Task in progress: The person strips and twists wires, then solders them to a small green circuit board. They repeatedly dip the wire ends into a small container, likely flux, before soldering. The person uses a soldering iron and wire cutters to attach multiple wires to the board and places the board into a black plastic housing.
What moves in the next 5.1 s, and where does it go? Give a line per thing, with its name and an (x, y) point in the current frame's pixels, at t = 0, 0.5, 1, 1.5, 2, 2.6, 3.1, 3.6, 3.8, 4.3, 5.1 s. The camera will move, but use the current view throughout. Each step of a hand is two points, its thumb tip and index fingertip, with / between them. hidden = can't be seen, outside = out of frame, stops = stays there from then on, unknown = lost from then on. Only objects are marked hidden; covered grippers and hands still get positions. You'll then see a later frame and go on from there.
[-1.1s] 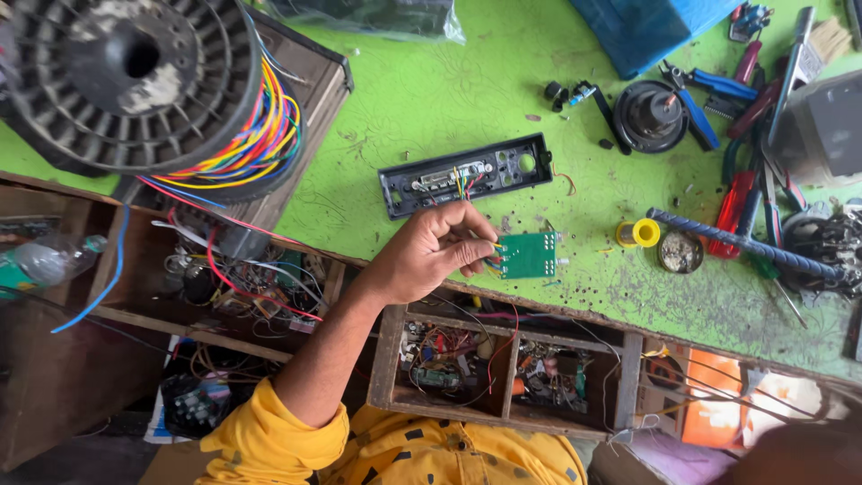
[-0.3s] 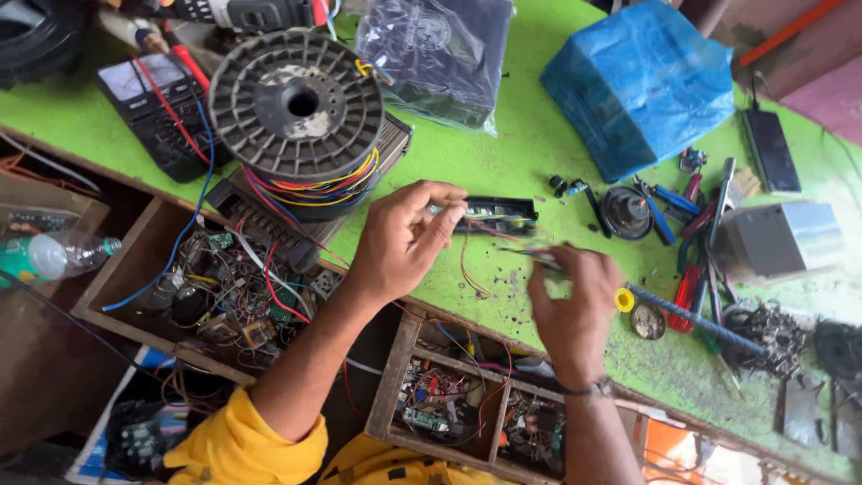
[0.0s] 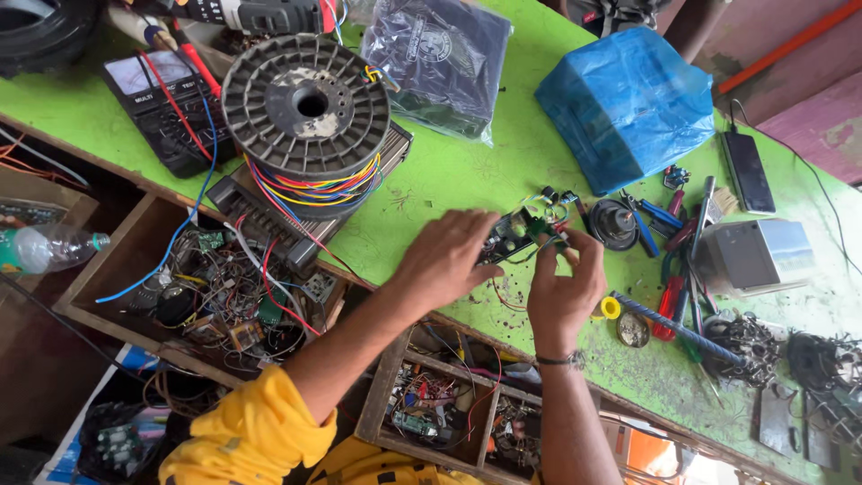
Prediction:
small green circuit board with wires: (539, 226) (543, 233) (513, 285) (490, 358) (433, 428) (413, 450) (501, 263) (523, 205) stops
black plastic housing: (496, 242) (504, 238) (485, 322) (471, 370) (424, 458) (407, 477) (502, 304) (529, 242) stops
black spool of multicolored wire: (310, 121) (310, 121) (310, 121) (310, 121) (310, 121) (310, 121) (310, 121) (310, 121) (310, 121) (324, 108) (348, 119)
left hand: (499, 267)/(489, 208) (510, 272)/(486, 220) (500, 317)/(500, 265) (478, 346)/(499, 304) (424, 410)/(434, 379) (397, 426)/(408, 399) (487, 237)/(488, 233) (334, 180)/(324, 149) (297, 20)/outside (291, 30)/(305, 46) (362, 38)/(330, 34)
right hand: (549, 240)/(565, 231) (548, 247)/(566, 236) (515, 315)/(526, 293) (498, 398)/(501, 366) (439, 470)/(449, 431) outside/(428, 449) (499, 372)/(548, 309) (529, 285)/(577, 248) (447, 279)/(469, 240) (386, 245)/(384, 243) (297, 255)/(311, 207)

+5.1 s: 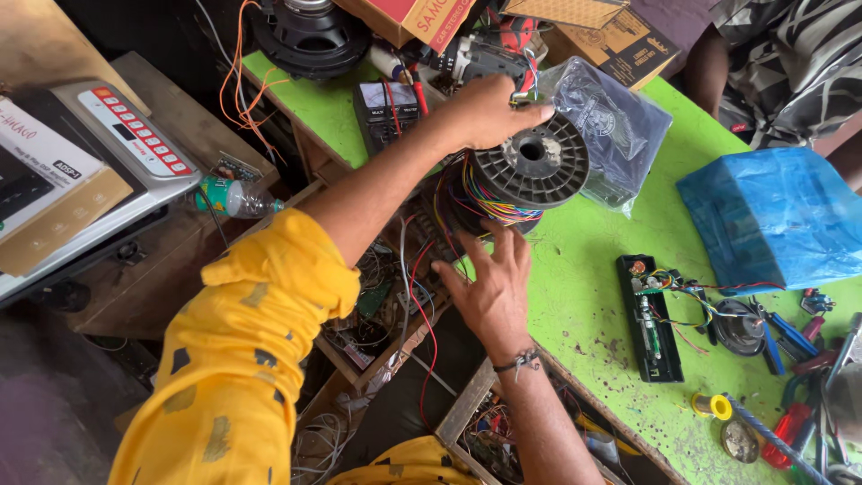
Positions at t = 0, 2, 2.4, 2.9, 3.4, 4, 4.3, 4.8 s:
black spool of multicolored wire: (523, 168) (444, 169) (498, 165) (504, 205) stops
bunch of loose colored wire strands: hidden (540, 336) (600, 436) (487, 401) (499, 398) (485, 422) (511, 442) (499, 451)
left hand: (555, 110)/(523, 101) (460, 93)/(455, 112) (550, 98)/(527, 60) (457, 371)/(451, 400) (472, 378)/(461, 396) (499, 423)/(481, 370) (531, 484)/(552, 469) (479, 429)/(496, 418)
right hand: (439, 265)/(465, 229) outside outside outside outside outside outside outside

